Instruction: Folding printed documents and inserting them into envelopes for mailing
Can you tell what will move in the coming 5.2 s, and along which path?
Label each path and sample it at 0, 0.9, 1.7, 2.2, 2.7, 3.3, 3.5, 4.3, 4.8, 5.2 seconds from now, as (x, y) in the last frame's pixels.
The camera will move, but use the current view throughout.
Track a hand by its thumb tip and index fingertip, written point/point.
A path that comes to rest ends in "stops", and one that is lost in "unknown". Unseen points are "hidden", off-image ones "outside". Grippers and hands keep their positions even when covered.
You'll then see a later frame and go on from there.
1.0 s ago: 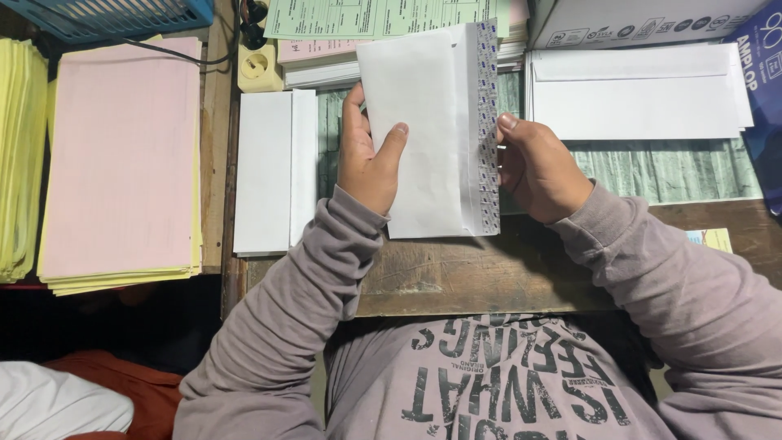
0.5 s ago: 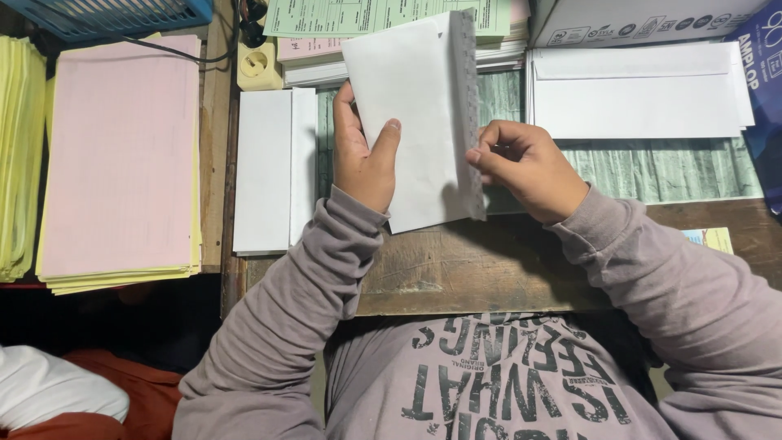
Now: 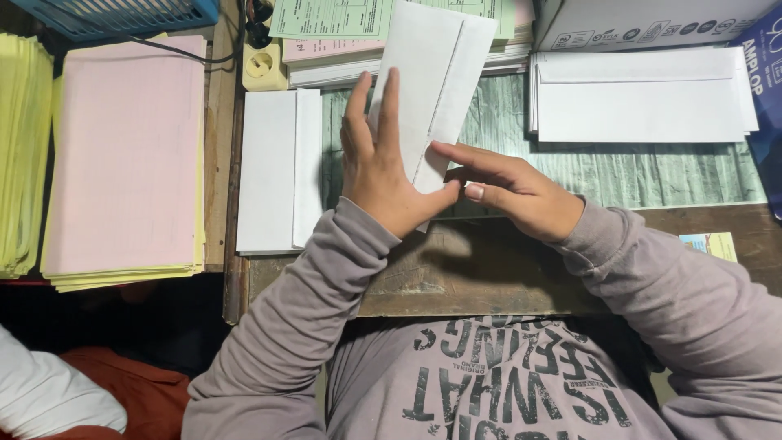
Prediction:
white envelope: (425, 108) (278, 169) stops
green printed form: (367, 15) outside outside (411, 121) (232, 125) (483, 178) (467, 187) (459, 196) (451, 178) (448, 175)
left hand: (457, 183)/(392, 73) (318, 191)/(262, 142) (261, 184)/(249, 175) (357, 178)/(348, 138) (327, 219)/(281, 174) (509, 304)/(500, 240) (481, 275)/(475, 219) (453, 272)/(462, 206) (459, 265)/(440, 153) (460, 264)/(440, 149)
right hand: (466, 190)/(437, 146) (479, 69)/(470, 44) (493, 23)/(496, 41) (452, 284)/(458, 270) (528, 235)/(504, 209) (568, 196)/(565, 141) (566, 213)/(575, 146) (535, 211)/(507, 166) (485, 241)/(475, 171) (475, 249)/(466, 166)

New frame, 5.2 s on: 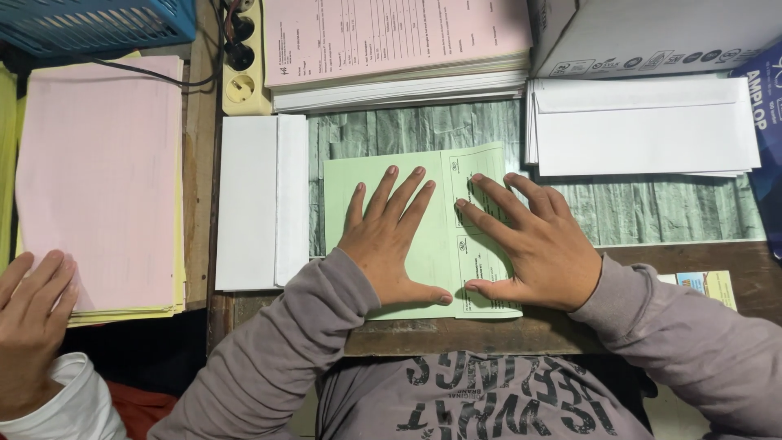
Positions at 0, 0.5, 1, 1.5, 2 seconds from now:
left hand: (453, 302)/(432, 183) (460, 293)/(443, 186) stops
right hand: (469, 291)/(459, 204) (466, 289)/(458, 200) (465, 290)/(457, 200) (467, 291)/(465, 199) (481, 363)/(498, 267)

